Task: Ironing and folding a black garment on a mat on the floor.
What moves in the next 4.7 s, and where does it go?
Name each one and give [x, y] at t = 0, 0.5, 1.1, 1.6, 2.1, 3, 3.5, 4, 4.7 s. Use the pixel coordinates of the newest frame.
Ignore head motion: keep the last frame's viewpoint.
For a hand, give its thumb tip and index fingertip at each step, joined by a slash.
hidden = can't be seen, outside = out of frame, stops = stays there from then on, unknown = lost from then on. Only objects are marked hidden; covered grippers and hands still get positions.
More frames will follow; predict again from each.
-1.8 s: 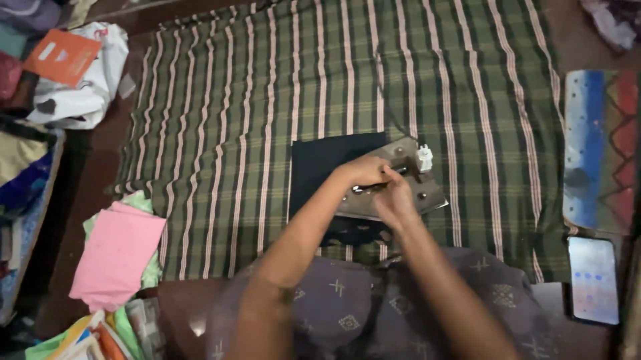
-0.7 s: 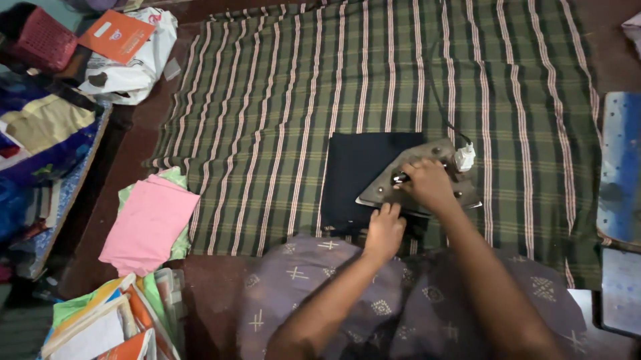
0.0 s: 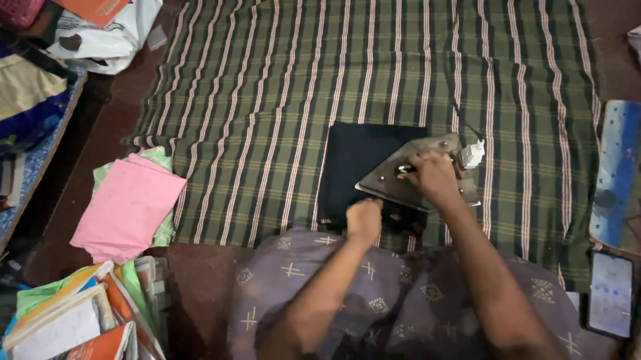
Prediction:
metal clothes iron: [424, 174] [427, 153] [415, 168] [414, 186] [407, 162] [411, 182] [428, 218] [418, 213] [405, 167]
left hand: [378, 212]/[379, 210] [379, 217]/[380, 221] [326, 196]/[323, 197] [337, 202]/[330, 202] [336, 196]/[334, 197] [338, 195]/[337, 199] [332, 201]/[329, 203] [329, 202]/[328, 203] [325, 192]/[325, 196]
right hand: [403, 178]/[412, 163] [398, 138]/[415, 124] [390, 158]/[407, 148] [390, 182]/[407, 167] [384, 135]/[407, 134] [393, 156]/[417, 158] [410, 221]/[431, 206] [404, 221]/[418, 200] [390, 150]/[415, 151]

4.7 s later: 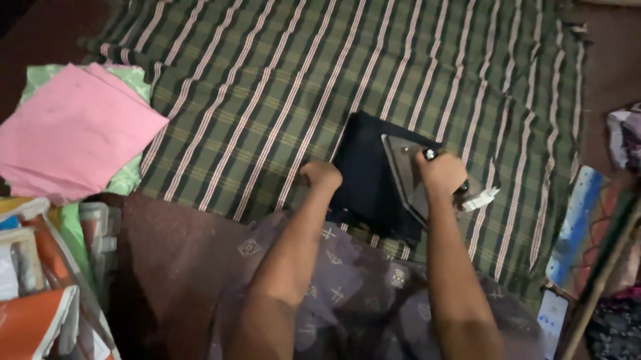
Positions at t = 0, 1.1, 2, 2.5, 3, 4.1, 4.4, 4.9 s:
metal clothes iron: [426, 175] [411, 170] [417, 210] [430, 184] [400, 184] [441, 172] [451, 205] [482, 220]
left hand: [328, 174]/[325, 177] [331, 179]/[327, 184] [331, 176]/[325, 180] [323, 180]/[319, 184] [325, 183]/[322, 185] [328, 184]/[324, 186] [326, 184]/[322, 186] [329, 189]/[327, 192]
right hand: [417, 154]/[440, 163] [398, 150]/[417, 151] [406, 221]/[423, 216] [416, 165]/[435, 168] [387, 171]/[405, 172] [428, 155]/[449, 158] [440, 209]/[454, 202] [476, 241]/[486, 227]

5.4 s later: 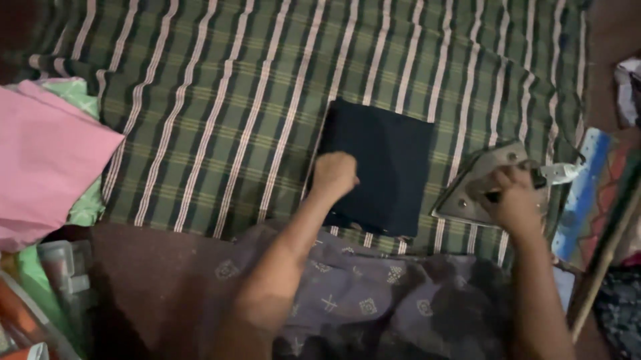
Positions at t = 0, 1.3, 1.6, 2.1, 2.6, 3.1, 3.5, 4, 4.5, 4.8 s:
metal clothes iron: [494, 187] [520, 192] stops
folded black garment: [377, 169] [376, 159] [380, 161] [374, 96] [358, 165] [366, 168] [363, 156] [354, 160] [342, 165] [346, 161]
left hand: [354, 175]/[348, 173] [335, 155]/[314, 139] [340, 158]/[329, 133] [355, 124]/[359, 94] [378, 224]/[375, 215] [360, 104]/[364, 92] [336, 69]/[332, 65] [325, 96]/[305, 79] [293, 158]/[282, 121] [289, 149]/[284, 119]
right hand: [480, 197]/[488, 180] [391, 180]/[418, 168] [392, 179]/[404, 175] [410, 159]/[402, 142] [379, 181]/[396, 167] [377, 178]/[392, 173] [381, 178]/[390, 177] [382, 172]/[383, 173] [378, 156]/[396, 136] [389, 149]/[413, 137]

